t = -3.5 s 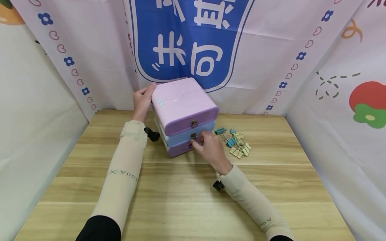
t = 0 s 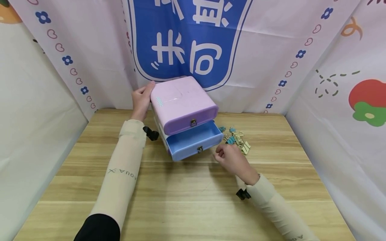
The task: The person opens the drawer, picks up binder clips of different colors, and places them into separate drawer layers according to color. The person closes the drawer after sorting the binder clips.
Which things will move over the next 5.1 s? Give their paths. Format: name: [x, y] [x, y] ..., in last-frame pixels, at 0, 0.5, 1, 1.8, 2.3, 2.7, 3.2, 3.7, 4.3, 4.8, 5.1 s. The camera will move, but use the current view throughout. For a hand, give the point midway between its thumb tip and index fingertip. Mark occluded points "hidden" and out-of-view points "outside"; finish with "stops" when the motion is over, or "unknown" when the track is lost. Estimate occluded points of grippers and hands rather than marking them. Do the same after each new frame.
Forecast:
teal binder clip: [231, 140] [231, 140] hidden hidden [227, 136] [228, 129] [225, 122] [212, 126] [204, 139] stops
right hand: [210, 155] [221, 143] [221, 139] [225, 137] [226, 133] [226, 125] [221, 118] [209, 120] [202, 126] [219, 119] [220, 124]

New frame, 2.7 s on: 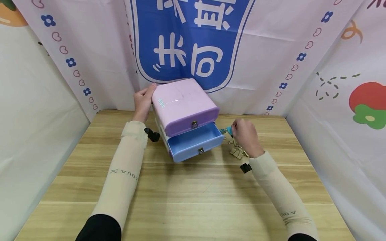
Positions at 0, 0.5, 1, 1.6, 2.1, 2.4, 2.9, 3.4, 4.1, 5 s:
teal binder clip: [229, 131] [226, 124] [213, 127] [205, 140] stops
large teal binder clip: [223, 131] [223, 131] [223, 131] [223, 131] [223, 131] [223, 131] [223, 131] [222, 131] [223, 132] [227, 125]
right hand: [227, 126] [222, 120] [210, 122] [203, 127] [220, 120] [221, 125] [218, 129] [218, 131] [221, 129] [224, 121]

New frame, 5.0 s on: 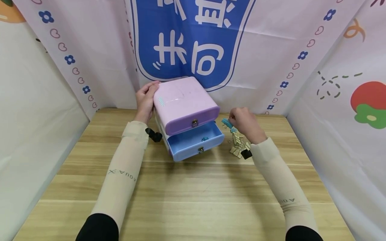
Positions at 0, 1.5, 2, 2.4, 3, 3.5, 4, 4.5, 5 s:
large teal binder clip: [227, 124] [194, 135] [185, 141] [183, 147] stops
right hand: [225, 120] [193, 131] [182, 135] [185, 136] [203, 124] [221, 119] [229, 121] [229, 125] [228, 127]

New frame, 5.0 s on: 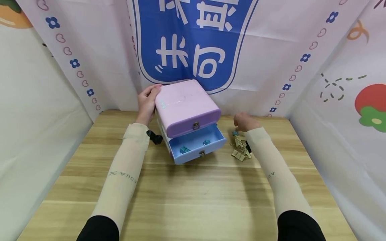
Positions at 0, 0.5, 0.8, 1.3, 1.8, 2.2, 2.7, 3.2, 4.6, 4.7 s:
small teal binder clip: [235, 133] [235, 133] [233, 127] [231, 123] [229, 125] [219, 130] [211, 138] stops
right hand: [230, 129] [230, 131] [228, 127] [227, 125] [225, 127] [217, 134] [210, 133] [210, 137] [197, 158] [196, 159]

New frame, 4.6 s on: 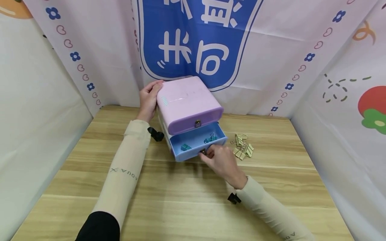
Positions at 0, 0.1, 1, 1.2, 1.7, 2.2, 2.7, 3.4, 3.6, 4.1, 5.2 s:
light blue plastic drawer: [198, 143] [198, 143] [196, 139] [195, 137] [194, 136] [192, 138] [192, 138] [192, 138] [192, 138] [192, 138] hidden
purple plastic drawer: [196, 122] [196, 122] [196, 122] [196, 122] [196, 122] [196, 122] [196, 122] [195, 122] [195, 122] [198, 126] [201, 131]
right hand: [198, 156] [198, 157] [195, 144] [193, 140] [192, 139] [194, 136] [194, 128] [192, 130] [192, 131] [195, 137] [206, 150]

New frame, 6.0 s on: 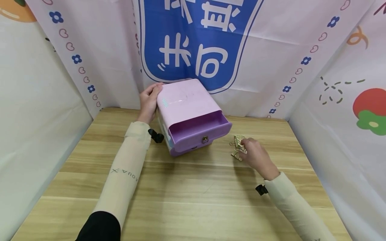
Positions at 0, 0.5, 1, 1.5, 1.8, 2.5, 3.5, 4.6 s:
pale yellow binder clip: [236, 156] [237, 155] [246, 149] [248, 149] [248, 148] [246, 140] [245, 121] [218, 118]
right hand: [235, 149] [235, 148] [242, 152] [243, 151] [242, 152] [242, 143] [242, 123] [215, 116]

